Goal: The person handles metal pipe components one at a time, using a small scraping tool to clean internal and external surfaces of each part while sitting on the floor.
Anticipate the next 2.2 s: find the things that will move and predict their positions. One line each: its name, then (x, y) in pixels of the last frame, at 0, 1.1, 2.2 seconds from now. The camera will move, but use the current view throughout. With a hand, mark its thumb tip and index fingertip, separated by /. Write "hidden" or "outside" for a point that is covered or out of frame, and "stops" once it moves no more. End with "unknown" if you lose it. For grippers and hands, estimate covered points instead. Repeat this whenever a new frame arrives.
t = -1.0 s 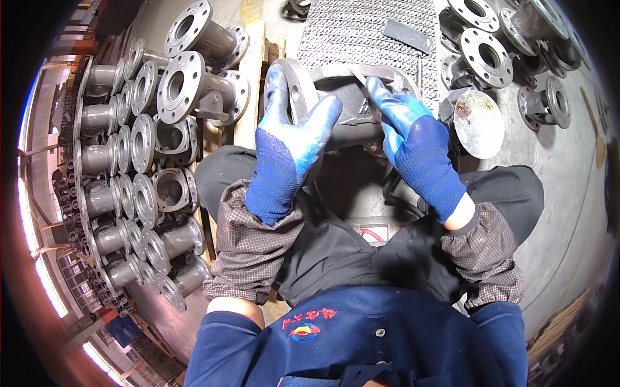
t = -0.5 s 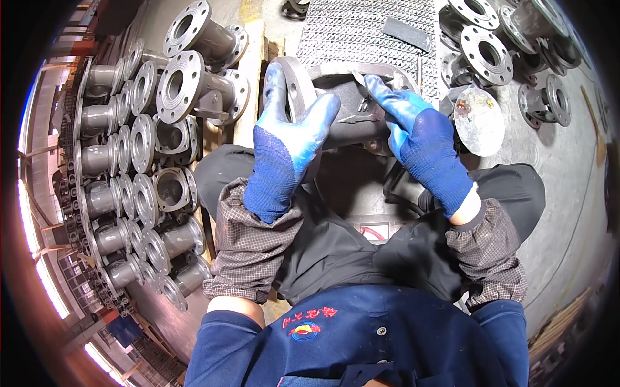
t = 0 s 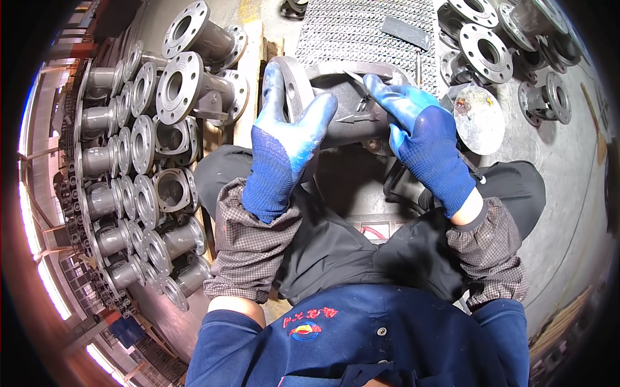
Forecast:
gray flanged metal valve body: (339, 106) (336, 107) (322, 114)
left hand: (330, 99)/(276, 72) (319, 103)/(270, 78) (284, 108)/(253, 81)
right hand: (399, 113)/(371, 79) (390, 122)/(367, 89) (353, 65)/(365, 46)

